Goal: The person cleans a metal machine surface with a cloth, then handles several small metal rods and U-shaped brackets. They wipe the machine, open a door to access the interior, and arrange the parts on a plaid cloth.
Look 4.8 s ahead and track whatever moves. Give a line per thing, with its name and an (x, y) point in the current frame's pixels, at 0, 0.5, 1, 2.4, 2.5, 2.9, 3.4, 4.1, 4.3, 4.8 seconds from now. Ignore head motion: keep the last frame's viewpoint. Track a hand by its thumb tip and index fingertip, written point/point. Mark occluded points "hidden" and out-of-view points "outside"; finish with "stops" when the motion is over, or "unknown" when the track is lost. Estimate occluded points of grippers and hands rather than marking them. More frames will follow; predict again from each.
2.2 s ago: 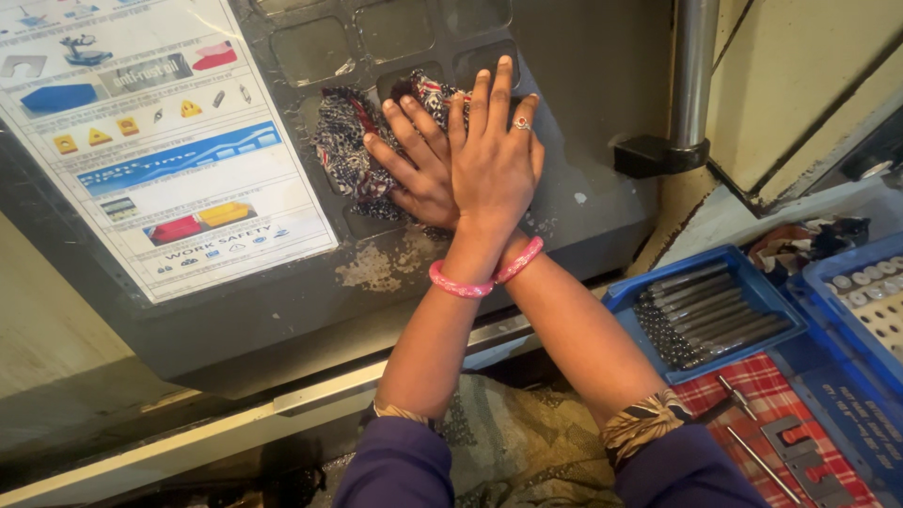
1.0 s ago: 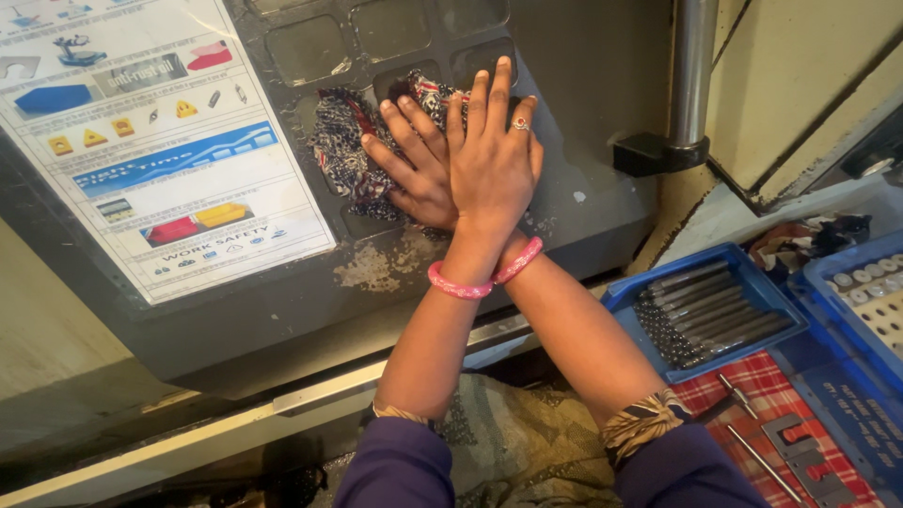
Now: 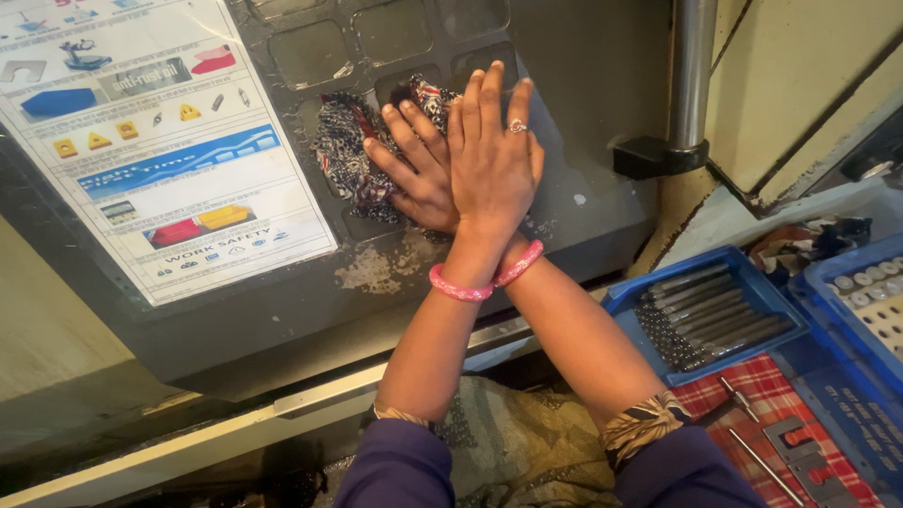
dark patterned cleaning cloth: (378, 152) (379, 154) (389, 161) (404, 174) (405, 174) (406, 175) (407, 176) stops
left hand: (526, 134)/(520, 81) (530, 135)/(520, 103) (534, 136)/(523, 137) (545, 138)/(527, 161) (546, 139)/(527, 161) (547, 145)/(530, 165) (550, 148)/(533, 168) (553, 153)/(536, 170) (553, 155)/(536, 172) (560, 159)/(543, 169)
right hand: (396, 196)/(368, 143) (397, 195)/(369, 143) (396, 196)/(378, 150) (399, 203)/(397, 171) (400, 204)/(397, 171) (400, 211)/(395, 172) (403, 214)/(396, 174) (404, 212)/(400, 176) stops

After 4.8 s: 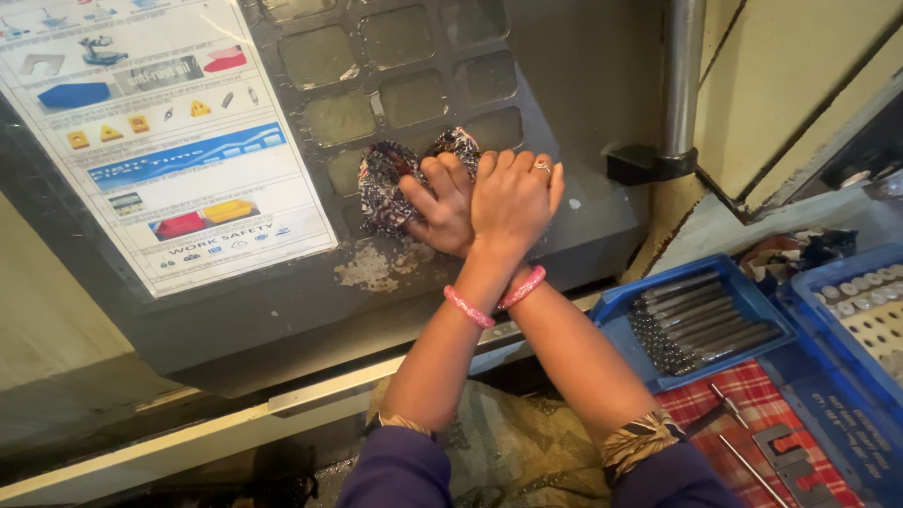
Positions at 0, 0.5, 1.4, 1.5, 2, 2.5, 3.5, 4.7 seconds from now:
dark patterned cleaning cloth: (413, 183) (414, 183) (414, 181) (412, 181) (414, 183) (427, 186) (459, 231) outside
grey sliding machine door: (382, 174) (382, 174) (382, 174) (382, 174) (382, 174) (371, 171) (374, 181) (394, 193)
left hand: (558, 165)/(541, 175) (562, 169)/(546, 172) (558, 169)/(542, 174) (559, 169)/(541, 176) (561, 169)/(546, 170) (693, 121)/(648, 86) (697, 123)/(661, 98) (713, 129)/(661, 80)
right hand: (403, 214)/(404, 181) (404, 215)/(405, 182) (411, 220)/(404, 182) (412, 219)/(404, 182) (403, 216)/(405, 182) (407, 222)/(402, 185) (461, 276)/(444, 243) outside

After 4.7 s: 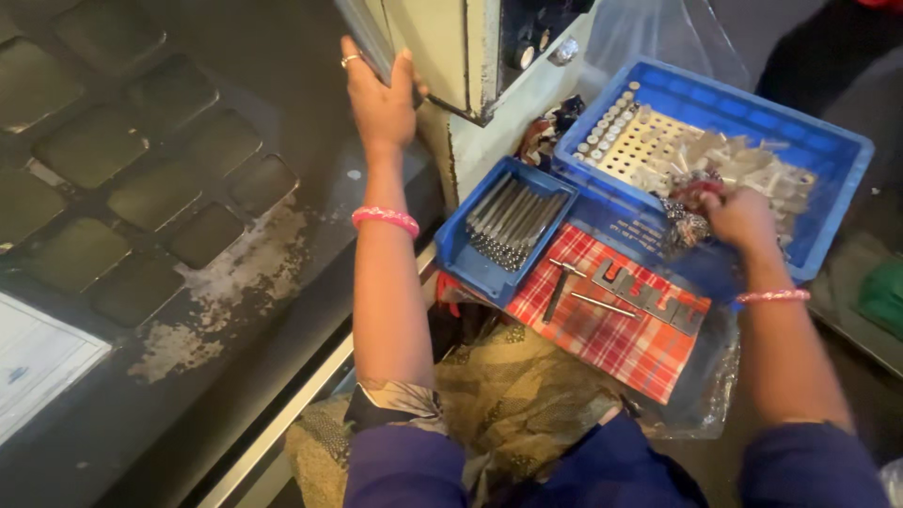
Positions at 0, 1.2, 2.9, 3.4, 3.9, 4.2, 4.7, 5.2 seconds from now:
grey sliding machine door: (148, 226) (40, 281) outside outside outside outside hidden hidden
shiny machined metal rod: hidden hidden outside (64, 231) (156, 291) (229, 293) (510, 242) (554, 270)
small metal T-shaped clamp: hidden hidden outside outside (106, 303) (223, 280) (522, 224) (558, 253)
dark metal rod: (555, 296) (555, 296) (555, 296) (555, 296) (555, 296) (555, 296) (543, 293) (575, 278)
small metal T-shaped clamp: (567, 267) (567, 267) (567, 267) (567, 267) (567, 267) (567, 267) (548, 259) (591, 252)
left hand: (406, 54)/(351, 31) (343, 126)/(322, 116) outside (50, 246)/(42, 243) (145, 289)/(142, 291) (246, 290)/(240, 289) (527, 248)/(522, 241) (553, 284)/(552, 272)

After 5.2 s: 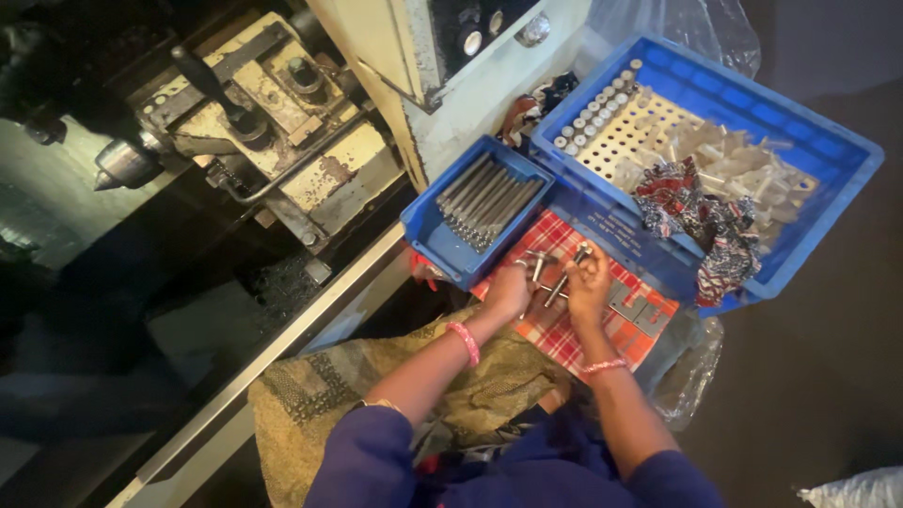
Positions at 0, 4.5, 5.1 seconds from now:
shiny machined metal rod: (535, 274) (508, 274) (508, 274)
small metal T-shaped clamp: (539, 257) (516, 243) (516, 243)
dark metal rod: (562, 281) (70, 221) outside
small metal T-shaped clamp: (583, 253) (28, 254) outside
left hand: (534, 287)/(535, 274) (92, 200)/(90, 204) outside

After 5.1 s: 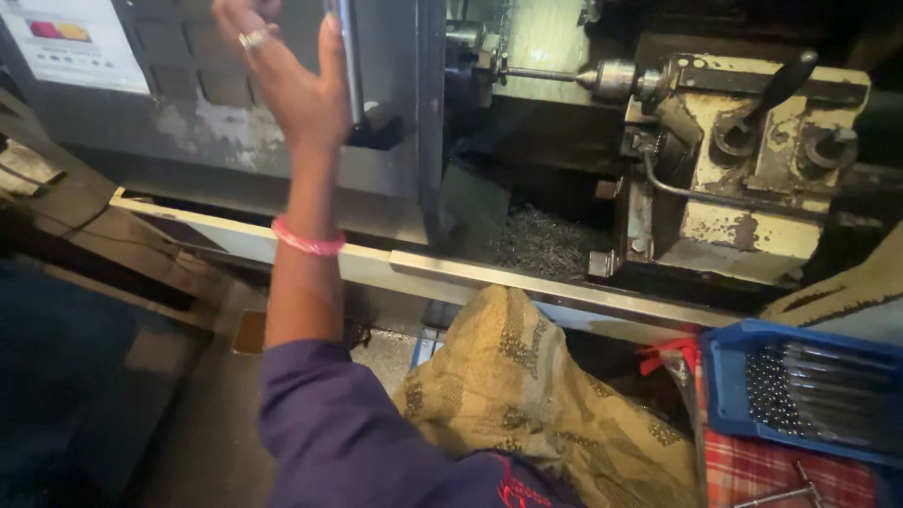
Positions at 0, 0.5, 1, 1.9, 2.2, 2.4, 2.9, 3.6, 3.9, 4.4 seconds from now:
grey sliding machine door: (226, 78) (224, 71) (334, 63) (637, 194) stops
shiny machined metal rod: (773, 498) (773, 498) (773, 498) (773, 498) (773, 498) (773, 498) (757, 502) outside (692, 454) (684, 453)
left hand: (342, 24)/outside (387, 65)/(369, 6) (537, 70)/(522, 21) (648, 373)/(670, 375) (603, 372)/(612, 371) (594, 369)/(602, 369) (599, 371)/(607, 370) (624, 384)/(628, 385) (647, 438)/(652, 434) (637, 434)/(629, 430)

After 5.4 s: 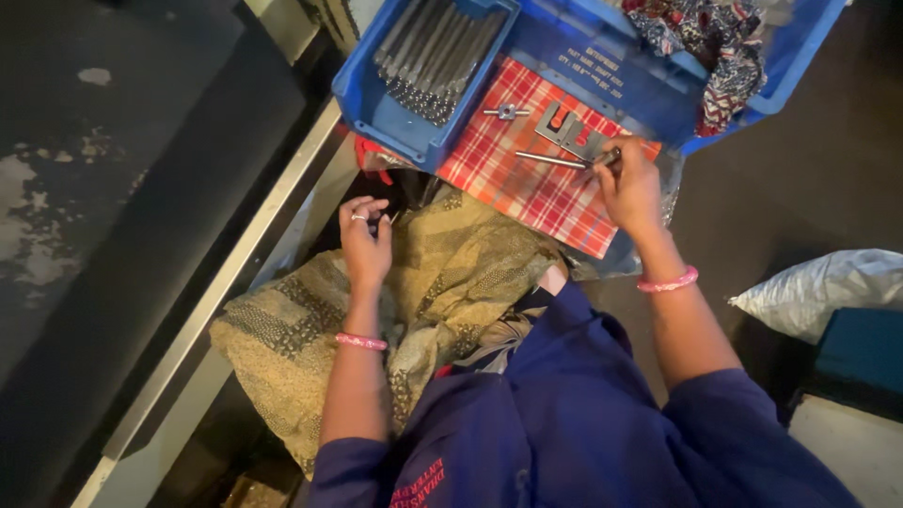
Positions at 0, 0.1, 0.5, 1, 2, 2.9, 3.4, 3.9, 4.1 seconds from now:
shiny machined metal rod: (607, 159) (608, 163) (602, 166) (555, 176) hidden (560, 174) stops
dark metal rod: hidden hidden hidden hidden (425, 32) (428, 227) (450, 222) (476, 217) (477, 213)
left hand: (384, 218)/(382, 203) (386, 219)/(385, 205) (390, 221)/(390, 210) (388, 224)/(387, 213) (386, 221)/(386, 211) (398, 217)/(396, 218) (438, 245)/(409, 240) (469, 249)/(436, 242) (473, 248)/(439, 243)
right hand: (599, 163)/(613, 146) (597, 167)/(611, 153) (591, 168)/(604, 159) (558, 172)/(562, 166) (417, 37)/(426, 18) (435, 242)/(427, 213) (459, 213)/(456, 209) (485, 204)/(482, 201) (488, 198)/(483, 196)

